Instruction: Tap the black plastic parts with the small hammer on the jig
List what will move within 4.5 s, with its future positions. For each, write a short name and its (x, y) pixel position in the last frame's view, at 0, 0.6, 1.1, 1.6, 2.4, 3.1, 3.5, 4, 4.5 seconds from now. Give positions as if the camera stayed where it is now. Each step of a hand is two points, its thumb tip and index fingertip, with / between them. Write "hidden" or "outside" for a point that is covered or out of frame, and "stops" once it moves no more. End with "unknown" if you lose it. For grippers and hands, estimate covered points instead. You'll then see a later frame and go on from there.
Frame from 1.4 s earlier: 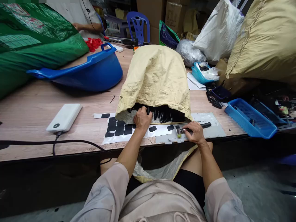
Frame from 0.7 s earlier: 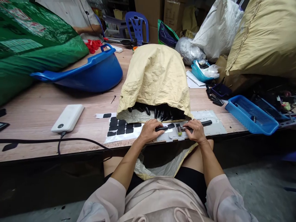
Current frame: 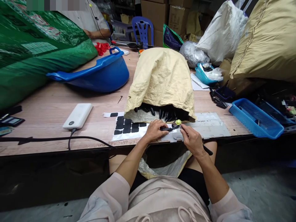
small hammer with yellow tip and black handle: (192, 136) (190, 141) (186, 140) (198, 128) (198, 129) (198, 128) (200, 132) (191, 136) (190, 139)
long black plastic part: hidden hidden hidden hidden hidden (152, 115) (169, 127) stops
left hand: (167, 132)/(167, 129) (168, 132)/(169, 129) (168, 132)/(167, 130) (168, 131)/(167, 128) (174, 147)/(176, 147) (155, 117)/(152, 120) (165, 130)/(167, 127) (166, 130)/(167, 127) (164, 130)/(167, 125)
right hand: (182, 130)/(178, 123) (180, 133)/(176, 126) (175, 133)/(170, 127) (188, 128)/(185, 127) (188, 130)/(185, 127) (188, 130)/(185, 127) (191, 131)/(187, 130) (183, 131)/(177, 123) (183, 129)/(178, 123)

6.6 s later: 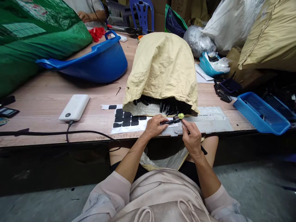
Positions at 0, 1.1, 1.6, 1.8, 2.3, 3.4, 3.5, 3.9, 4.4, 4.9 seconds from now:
small hammer with yellow tip and black handle: (191, 133) (202, 124) (199, 124) (199, 124) (199, 124) (200, 127) (199, 128) (193, 132) (187, 133) (199, 124)
long black plastic part: (168, 122) (170, 123) (173, 136) (171, 149) hidden hidden hidden hidden hidden hidden
left hand: (167, 124)/(168, 121) (167, 126)/(168, 122) (172, 140)/(174, 136) (170, 151)/(171, 148) (165, 117)/(165, 119) (168, 125)/(167, 121) (168, 125)/(167, 122) (168, 125)/(168, 122) (167, 125)/(168, 122) (166, 126)/(167, 122)
right hand: (185, 125)/(181, 118) (193, 125)/(188, 124) (191, 125)/(187, 122) (191, 125)/(187, 122) (191, 125)/(187, 122) (191, 125)/(189, 124) (190, 125)/(187, 123) (184, 126)/(180, 120) (178, 127)/(173, 122) (189, 122)/(186, 120)

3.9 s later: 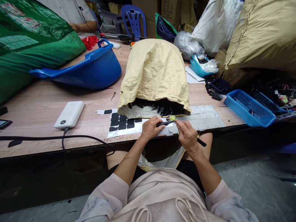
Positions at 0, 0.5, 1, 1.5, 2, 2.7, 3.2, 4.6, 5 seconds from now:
small hammer with yellow tip and black handle: (187, 130) (181, 132) (193, 122) (193, 123) (193, 122) (193, 123) (193, 123) (190, 124) (191, 121)
long black plastic part: (163, 123) (161, 124) (162, 125) (170, 143) hidden hidden hidden hidden hidden
long black plastic part: hidden hidden hidden hidden hidden (155, 116) (160, 122) stops
left hand: (164, 126)/(164, 123) (163, 126)/(163, 123) (162, 127)/(163, 123) (171, 144)/(171, 141) (171, 137)/(171, 137) (155, 118)/(155, 115) (161, 124)/(161, 121) stops
right hand: (179, 125)/(174, 120) (173, 127)/(167, 122) (184, 121)/(180, 120) (184, 123)/(180, 120) (183, 123)/(180, 120) (183, 123)/(181, 120) (184, 121)/(183, 121) (179, 121)/(177, 119) (182, 122)/(179, 120)

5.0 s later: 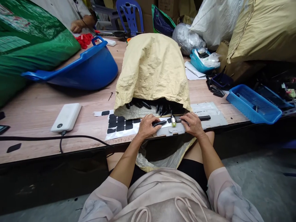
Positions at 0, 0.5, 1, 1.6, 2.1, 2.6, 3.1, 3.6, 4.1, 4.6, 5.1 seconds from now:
small hammer with yellow tip and black handle: (191, 120) (191, 119) (191, 119) (191, 119) (191, 119) (187, 128) (183, 129) (186, 126) stops
long black plastic part: (160, 123) (171, 147) hidden hidden hidden hidden hidden hidden hidden hidden hidden
long black plastic part: hidden hidden hidden (145, 111) (157, 121) (159, 121) (160, 122) (159, 122) (159, 122) (170, 147) hidden
left hand: (160, 125)/(160, 122) (171, 148)/(172, 144) (172, 147)/(174, 145) (143, 113)/(147, 110) (158, 123)/(159, 120) (161, 124)/(162, 120) (161, 124)/(162, 120) (160, 125)/(160, 118) (160, 123)/(161, 121) (170, 147)/(171, 146) (171, 143)/(173, 143)
right hand: (182, 121)/(179, 119) (182, 121)/(179, 119) (182, 121)/(179, 119) (182, 121)/(179, 119) (183, 120)/(183, 120) (179, 124)/(176, 121) (175, 125)/(171, 121) (178, 121)/(175, 118) (179, 123)/(178, 120) stops

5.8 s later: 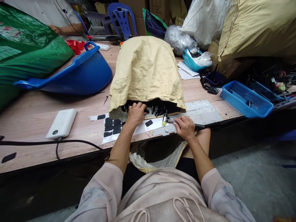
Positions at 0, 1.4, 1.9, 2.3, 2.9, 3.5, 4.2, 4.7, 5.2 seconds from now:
long black plastic part: (145, 110) (159, 122) (159, 123) (158, 121) (167, 139) hidden hidden hidden hidden
long black plastic part: hidden hidden hidden hidden hidden hidden (134, 114) (161, 123) (160, 123)
left hand: (145, 113)/(147, 110) (160, 125)/(160, 121) (160, 125)/(160, 122) (158, 122)/(160, 121) (167, 140)/(168, 137) (169, 147)/(169, 149) (137, 116)/(135, 114) (160, 126)/(159, 122) (161, 125)/(160, 122)
right hand: (175, 122)/(174, 120) (174, 125)/(168, 120) (177, 122)/(172, 119) (180, 122)/(178, 119) (180, 122)/(178, 119) (180, 122)/(177, 120) (180, 121)/(178, 120) (183, 122)/(179, 119) (177, 125)/(173, 122)

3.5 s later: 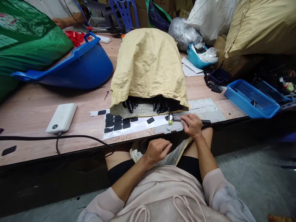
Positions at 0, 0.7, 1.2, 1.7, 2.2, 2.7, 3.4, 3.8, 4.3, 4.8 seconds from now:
small hammer with yellow tip and black handle: (190, 120) (189, 121) (191, 123) (185, 126) (182, 125) (192, 120) stops
long black plastic part: hidden (135, 111) (163, 121) (162, 121) (161, 121) (161, 122) (171, 146) hidden hidden hidden
long black plastic part: hidden hidden hidden hidden hidden hidden hidden hidden (151, 106) (157, 121)
left hand: (170, 145)/(170, 147) (139, 113)/(137, 111) (162, 123)/(161, 120) (162, 123)/(162, 120) (162, 124)/(161, 120) (159, 125)/(159, 121) (170, 148)/(171, 145) (175, 152)/(175, 151) (155, 106)/(153, 108) (157, 123)/(156, 121)
right hand: (182, 120)/(180, 118) (182, 120)/(180, 118) (185, 120)/(181, 117) (179, 124)/(175, 120) (175, 123)/(171, 120) (185, 119)/(182, 118) stops

